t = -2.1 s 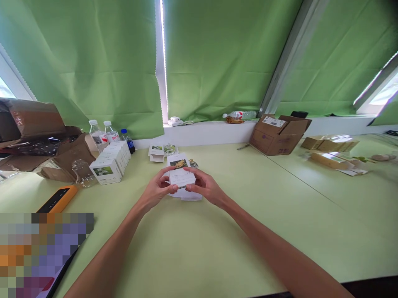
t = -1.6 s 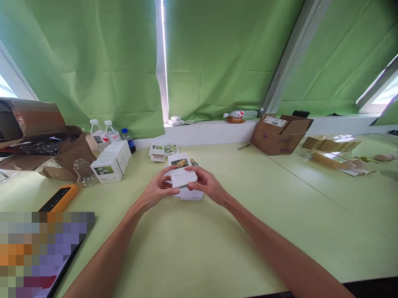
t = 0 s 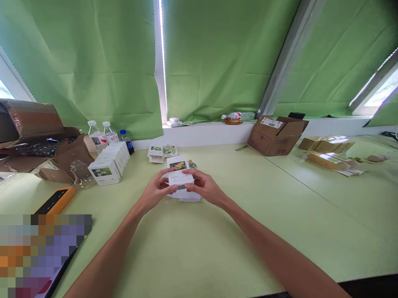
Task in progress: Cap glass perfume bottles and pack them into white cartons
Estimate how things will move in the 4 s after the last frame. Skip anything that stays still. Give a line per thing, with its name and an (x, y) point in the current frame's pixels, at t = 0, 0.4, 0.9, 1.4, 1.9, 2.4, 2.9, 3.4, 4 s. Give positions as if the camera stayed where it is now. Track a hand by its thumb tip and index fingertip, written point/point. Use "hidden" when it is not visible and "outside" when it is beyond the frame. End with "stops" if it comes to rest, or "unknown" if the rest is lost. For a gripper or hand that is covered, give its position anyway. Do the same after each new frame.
white printed perfume carton: (179, 175) (179, 175) (180, 175) (176, 173) (173, 173) (149, 171) (143, 177) (146, 175) (143, 179)
plain white cardboard insert: (187, 196) (187, 196) (187, 196) (187, 196) (187, 196) (187, 196) (187, 196) (179, 187) (181, 191)
left hand: (177, 186)/(175, 171) (177, 186)/(175, 171) (177, 186)/(174, 172) (170, 177)/(172, 166) (169, 175)/(167, 168) (145, 169)/(141, 166) (144, 172)/(138, 169) (156, 174)/(157, 172) (164, 178)/(163, 173)
right hand: (188, 186)/(183, 174) (188, 186)/(183, 175) (187, 187)/(182, 175) (188, 184)/(181, 176) (187, 184)/(187, 164) (186, 191)/(180, 189) (194, 181)/(189, 180) (197, 186)/(199, 175) (200, 177)/(198, 175)

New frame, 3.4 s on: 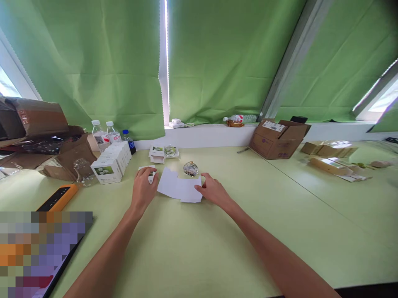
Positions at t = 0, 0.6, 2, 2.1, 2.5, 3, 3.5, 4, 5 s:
plain white cardboard insert: (180, 187) (182, 191) (176, 173) (177, 173) (176, 173) (175, 176) (175, 176) (181, 173) (183, 169)
left hand: (157, 174)/(159, 172) (165, 178)/(164, 173) (178, 181)/(177, 176) (180, 181)/(178, 179) (177, 181)/(175, 178) (180, 182)/(178, 180) (178, 181)/(173, 174) (187, 188)/(187, 179) (182, 183)/(178, 175)
right hand: (198, 187)/(200, 176) (201, 178)/(199, 176) (200, 172)/(197, 172) (200, 172)/(196, 172) (200, 171)/(193, 174) (197, 173)/(192, 180) (193, 176)/(188, 176) (195, 174)/(191, 177) (193, 176)/(189, 183)

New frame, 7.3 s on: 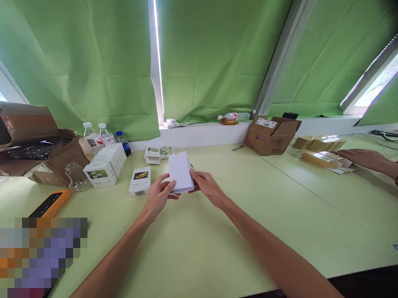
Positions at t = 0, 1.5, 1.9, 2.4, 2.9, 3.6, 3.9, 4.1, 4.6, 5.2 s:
white printed perfume carton: (141, 180) (141, 180) (141, 180) (141, 180) (141, 180) (141, 180) (141, 180) (141, 180) (142, 176) (152, 172)
left hand: (176, 181)/(173, 175) (171, 178)/(172, 175) (173, 181)/(172, 174) (173, 182)/(171, 173) (173, 183)/(171, 175) (170, 181)/(174, 180) (172, 184)/(173, 181) (172, 184)/(172, 179) (153, 183)/(144, 176) (154, 177)/(149, 172)
right hand: (191, 170)/(185, 181) (181, 188)/(184, 165) (183, 186)/(181, 176) (186, 181)/(186, 185) (185, 181)/(183, 177) (186, 180)/(184, 182) (186, 182)/(185, 184) stops

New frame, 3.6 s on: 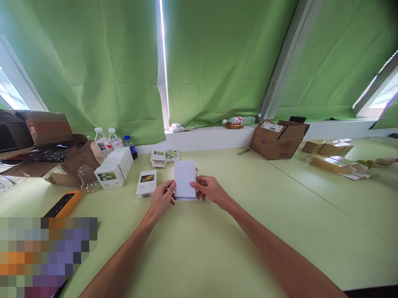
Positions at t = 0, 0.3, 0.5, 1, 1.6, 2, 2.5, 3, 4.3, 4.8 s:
white printed perfume carton: (147, 184) (147, 184) (147, 184) (149, 179) (158, 175) (165, 179) (165, 189) (167, 188) (176, 191) (179, 189)
plain white cardboard insert: (185, 180) (185, 181) (186, 180) (187, 180) (188, 181) (187, 180) (186, 181) (188, 177) hidden (201, 167)
left hand: (176, 184)/(180, 183) (178, 187)/(179, 184) (178, 187)/(177, 182) (159, 186)/(151, 179) (160, 180)/(155, 175) (159, 175)/(167, 176) (168, 179)/(167, 181) (167, 179)/(160, 168) (179, 189)/(170, 174) (179, 188)/(172, 174)

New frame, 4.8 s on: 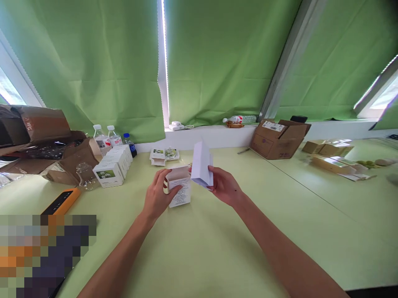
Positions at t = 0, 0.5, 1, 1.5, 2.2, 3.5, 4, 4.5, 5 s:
white printed perfume carton: (179, 188) (180, 188) (180, 187) (179, 188) (181, 188) (191, 202) stops
plain white cardboard insert: (201, 166) (197, 166) (198, 164) (196, 167) (198, 162) (187, 174) (190, 175) (188, 174) (191, 171)
right hand: (208, 169)/(204, 176) (205, 169)/(200, 175) (206, 168)/(201, 172) (204, 170)/(200, 173) (206, 167)/(201, 170) (198, 178)/(193, 180) (200, 176)/(196, 180) (199, 177)/(194, 180) (201, 174)/(196, 177)

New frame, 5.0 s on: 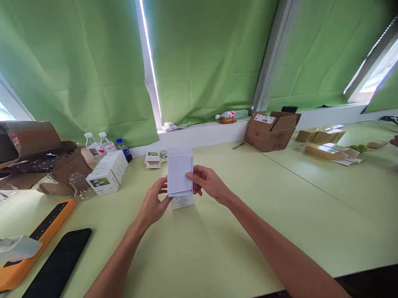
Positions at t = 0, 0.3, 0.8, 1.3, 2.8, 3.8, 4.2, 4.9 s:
plain white cardboard insert: (180, 172) (190, 159) (181, 169) (188, 162) (182, 168) (180, 171) (182, 177) (181, 181)
right hand: (190, 174)/(187, 177) (199, 164)/(194, 166) (188, 178)/(185, 170) (195, 170)/(192, 165) (190, 176)/(188, 171) (191, 173)/(187, 171) (192, 173)/(188, 168) (188, 183)/(185, 182)

